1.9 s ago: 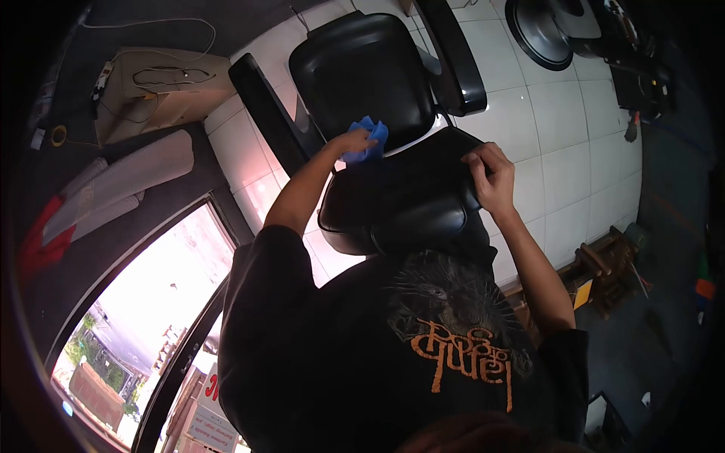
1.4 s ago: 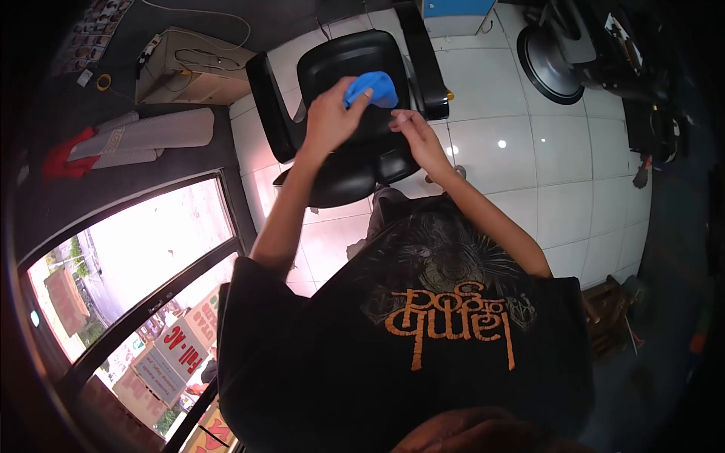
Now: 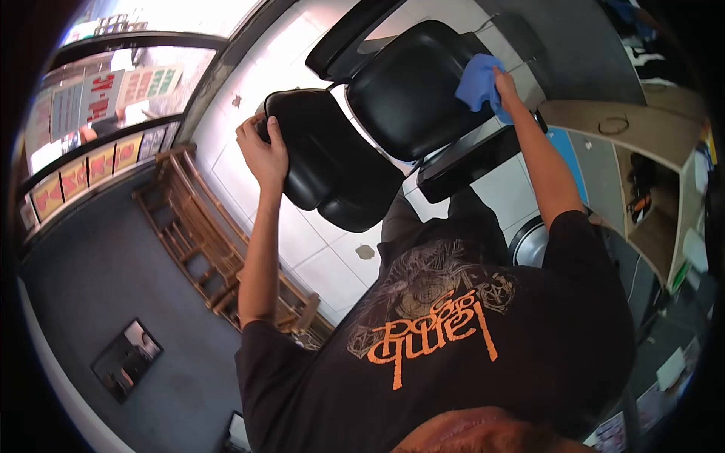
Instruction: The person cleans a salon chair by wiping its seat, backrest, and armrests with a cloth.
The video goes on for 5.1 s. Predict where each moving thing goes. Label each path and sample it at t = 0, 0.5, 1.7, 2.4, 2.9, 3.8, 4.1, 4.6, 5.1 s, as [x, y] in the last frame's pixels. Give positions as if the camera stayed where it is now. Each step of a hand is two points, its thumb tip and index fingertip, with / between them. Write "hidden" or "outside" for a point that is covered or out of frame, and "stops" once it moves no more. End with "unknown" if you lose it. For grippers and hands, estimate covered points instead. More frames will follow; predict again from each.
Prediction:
blue cleaning cloth: [479, 84] [461, 69] [429, 22] [413, 106] [457, 33] [390, 58] [445, 46] [469, 58] [468, 88]
right hand: [492, 67]/[488, 71] [432, 88]/[436, 71] [405, 33]/[407, 23] [430, 123]/[426, 117] [471, 15]/[473, 20] [412, 58]/[409, 53] [468, 76]/[461, 66] [480, 28]/[475, 33] [453, 104]/[457, 98]

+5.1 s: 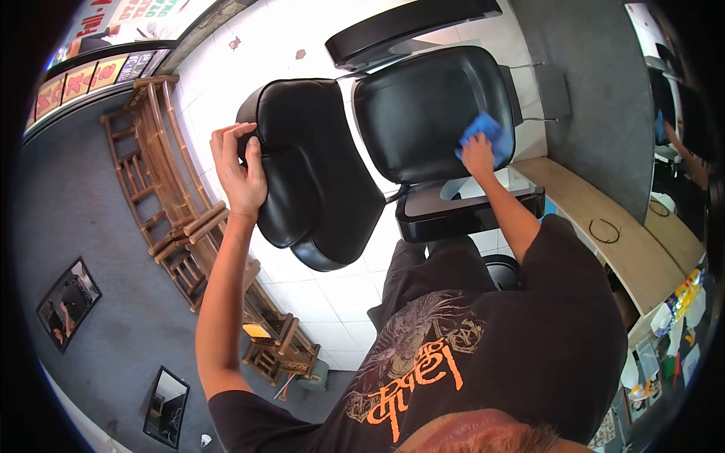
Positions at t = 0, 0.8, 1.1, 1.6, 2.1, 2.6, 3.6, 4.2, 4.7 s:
blue cleaning cloth: [486, 136] [475, 123] [494, 141] [404, 85] [449, 116] [492, 52] [489, 106] [461, 162] [468, 143]
right hand: [464, 146]/[470, 140] [473, 128]/[477, 120] [517, 112]/[516, 116] [374, 105]/[379, 84] [481, 101]/[466, 98] [497, 33]/[492, 43] [497, 134]/[490, 119] [429, 172]/[440, 167] [488, 121]/[490, 128]

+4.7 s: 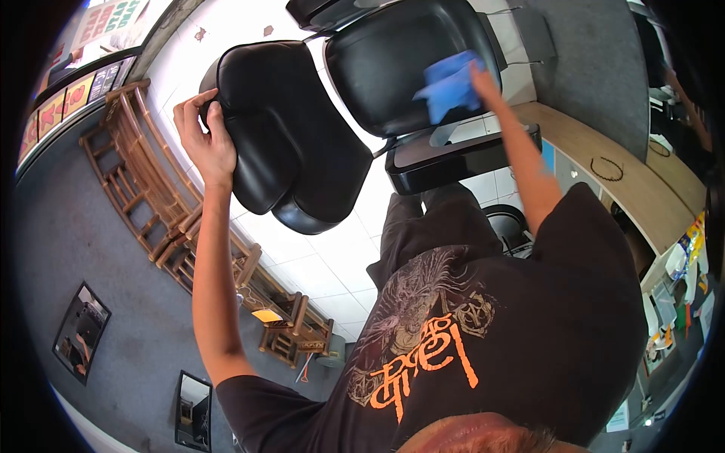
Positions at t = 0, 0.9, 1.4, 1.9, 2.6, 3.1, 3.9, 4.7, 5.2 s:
blue cleaning cloth: [451, 86] [410, 92] [423, 43] [435, 58] [461, 99] [410, 13] [467, 48] [457, 22] [403, 18]
right hand: [469, 61]/[473, 69] [428, 66]/[423, 78] [408, 75]/[408, 53] [462, 36]/[453, 41] [457, 96]/[462, 100] [384, 39]/[389, 19] [489, 48]/[489, 35] [496, 27]/[488, 26] [375, 43]/[379, 25]

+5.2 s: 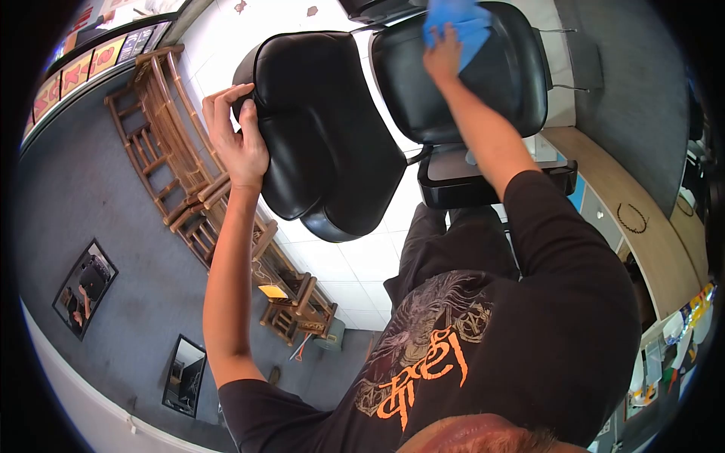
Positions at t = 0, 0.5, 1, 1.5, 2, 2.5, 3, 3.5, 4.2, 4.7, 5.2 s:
blue cleaning cloth: [459, 25] [422, 141] [469, 137] [435, 189] [561, 218] [407, 235] [597, 194] [476, 157] [558, 148] [451, 156] [477, 137]
left hand: [245, 103]/[250, 87] [249, 102]/[251, 91] [250, 103]/[251, 90] [254, 107]/[252, 92] [255, 102]/[250, 85] [253, 104]/[249, 87] [251, 92]/[223, 82] [244, 98]/[229, 108] stops
right hand: [426, 46]/[433, 27] [424, 151]/[423, 149] [469, 148]/[473, 143] [444, 211]/[430, 198] [551, 201]/[545, 201] [439, 230]/[431, 219] [621, 198]/[611, 178] [457, 172]/[456, 160] [559, 153]/[555, 148] [436, 180]/[429, 166] [471, 127]/[477, 120]

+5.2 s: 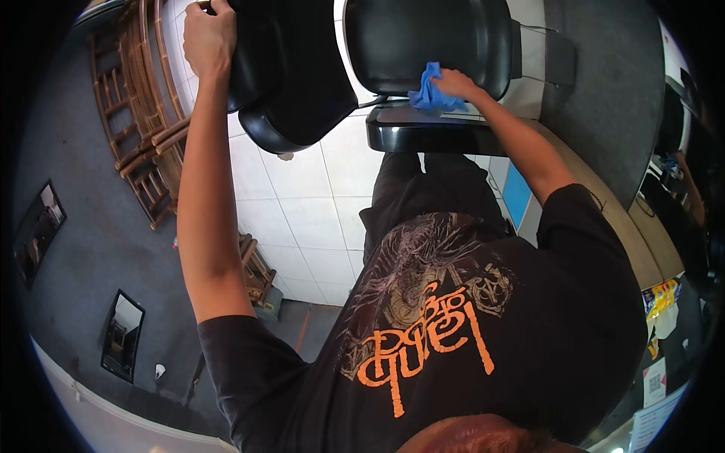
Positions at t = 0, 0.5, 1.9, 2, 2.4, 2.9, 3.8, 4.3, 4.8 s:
blue cleaning cloth: [433, 92] [389, 100] [429, 108] [434, 107] [508, 115] [420, 103] [473, 231] [476, 161] [481, 108]
right hand: [427, 80]/[436, 78] [380, 107]/[385, 105] [418, 108]/[419, 109] [428, 108]/[431, 110] [504, 114]/[504, 114] [416, 99]/[416, 100] [497, 246]/[494, 229] [488, 164]/[484, 159] [473, 102]/[474, 93]

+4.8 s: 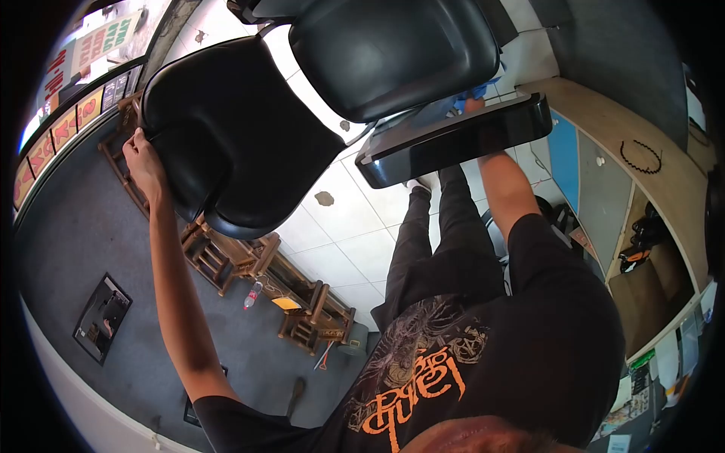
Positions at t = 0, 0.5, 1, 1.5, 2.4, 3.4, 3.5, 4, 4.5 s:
blue cleaning cloth: [476, 92] [432, 116] [482, 92] [434, 111] [591, 134] [530, 95] [540, 105] [374, 164] [536, 102]
right hand: [463, 89]/[460, 77] [458, 138]/[448, 131] [471, 89]/[463, 79] [450, 136]/[434, 131] [580, 139]/[575, 125] [542, 145]/[545, 119] [511, 130]/[519, 107] [402, 199]/[378, 192] [549, 145]/[551, 122]

